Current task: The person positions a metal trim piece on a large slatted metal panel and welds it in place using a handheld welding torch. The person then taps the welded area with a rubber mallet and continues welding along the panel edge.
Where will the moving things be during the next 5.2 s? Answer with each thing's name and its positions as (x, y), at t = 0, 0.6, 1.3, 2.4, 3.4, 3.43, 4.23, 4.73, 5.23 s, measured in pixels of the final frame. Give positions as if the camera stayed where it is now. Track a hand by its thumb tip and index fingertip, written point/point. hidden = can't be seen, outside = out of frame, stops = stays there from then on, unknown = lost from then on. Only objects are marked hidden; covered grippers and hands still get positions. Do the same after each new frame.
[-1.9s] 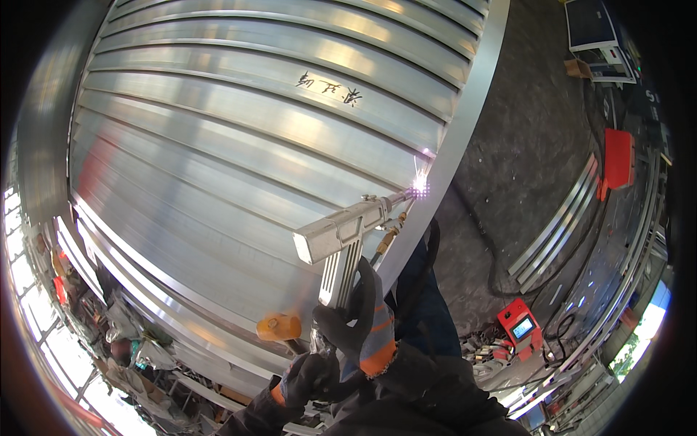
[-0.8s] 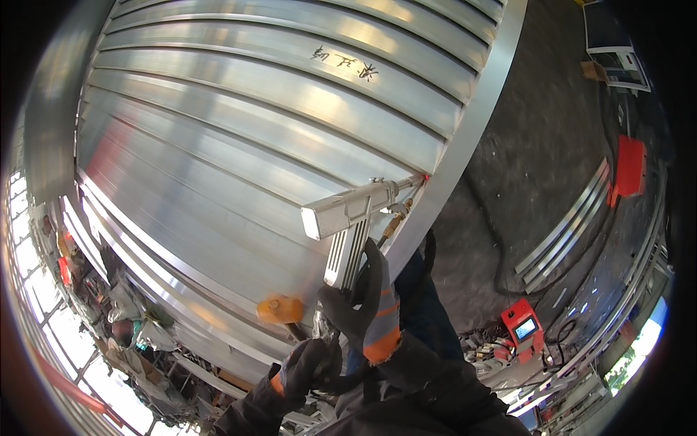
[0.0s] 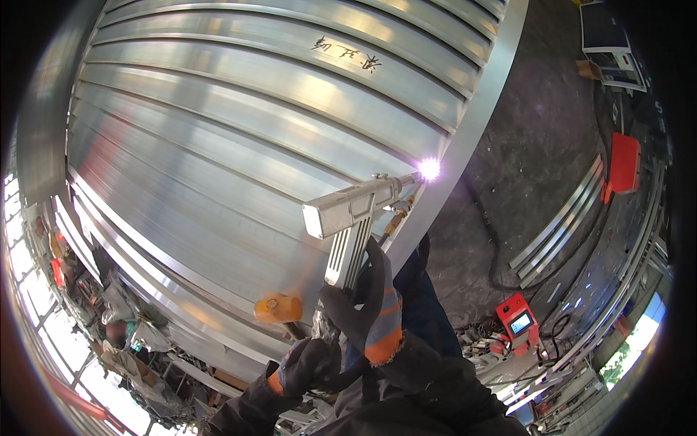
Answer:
silver handheld welding torch: (356, 211) (351, 222) (345, 236) (335, 251) (340, 238) (340, 238) (334, 249) (331, 258) (328, 265)
left hand: (316, 350)/(330, 357) (312, 350)/(323, 372) (317, 369)/(321, 376) (303, 373)/(314, 381) (303, 361)/(315, 370) (302, 360)/(315, 370) (301, 369)/(312, 377) (300, 369)/(314, 382) (297, 371)/(309, 387)
right hand: (324, 293)/(367, 238) (322, 303)/(359, 250) (314, 316)/(352, 259) (302, 332)/(345, 275) (308, 313)/(350, 264) (309, 312)/(350, 264) (302, 323)/(344, 273) (300, 332)/(341, 282) (298, 338)/(336, 288)

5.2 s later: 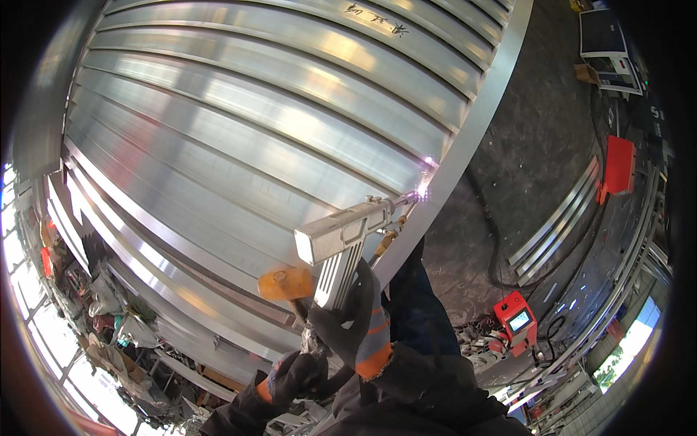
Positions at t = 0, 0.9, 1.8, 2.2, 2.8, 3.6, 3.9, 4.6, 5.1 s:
silver handheld welding torch: (345, 234) (404, 249) (363, 232) (363, 229) (351, 255) (503, 344) (445, 370) (404, 370) (369, 376)
left hand: (307, 357)/(319, 378) (371, 386)/(393, 370) (351, 349)/(366, 341) (340, 354)/(355, 347) (340, 385)/(354, 368) (369, 373)/(375, 370) (374, 375)/(376, 371) (205, 353)/(206, 349) (179, 282)/(174, 267)
right hand: (313, 314)/(356, 257) (398, 304)/(405, 276) (353, 291)/(371, 253) (349, 291)/(370, 252) (339, 327)/(348, 302) (489, 362)/(475, 345) (431, 379)/(429, 357) (379, 381)/(390, 368) (339, 388)/(349, 376)

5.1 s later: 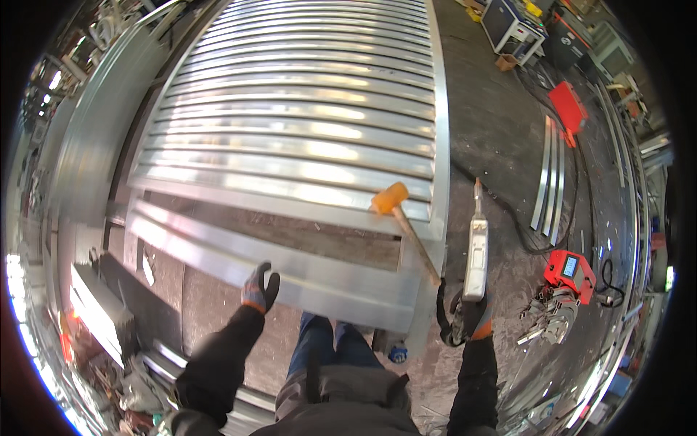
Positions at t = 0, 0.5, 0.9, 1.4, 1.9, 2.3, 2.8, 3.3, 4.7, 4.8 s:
silver handheld welding torch: (477, 256) (458, 240) (431, 221) (401, 187) (412, 171) (409, 167) (409, 169) (409, 171) (410, 184) (410, 185)
left hand: (275, 275)/(267, 264) (365, 102)/(364, 85) (359, 102)/(368, 88) stops
right hand: (463, 290)/(463, 279) (440, 265)/(451, 252) (418, 238)/(439, 217) (399, 201)/(416, 192) (406, 182)/(425, 175) (404, 177)/(420, 175) (403, 179)/(419, 179) (404, 181)/(417, 180) (401, 194)/(421, 191) (401, 195)/(421, 193)

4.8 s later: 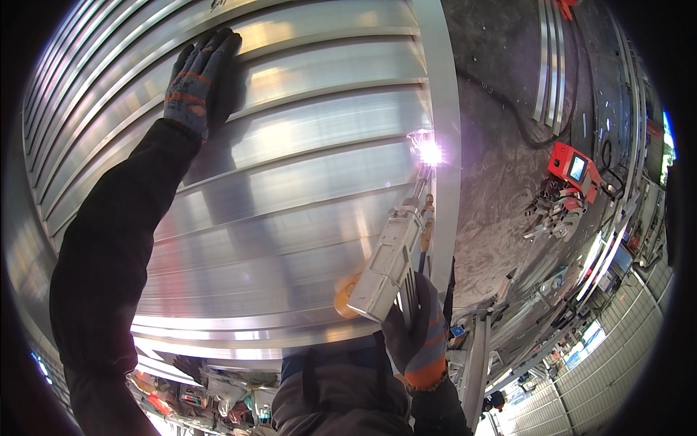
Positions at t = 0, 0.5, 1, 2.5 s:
silver handheld welding torch: (392, 259) (391, 269) (392, 276) (386, 240)
right hand: (382, 311)/(412, 275) (377, 318)/(414, 282) (378, 325)/(414, 288) (379, 292)/(410, 255)

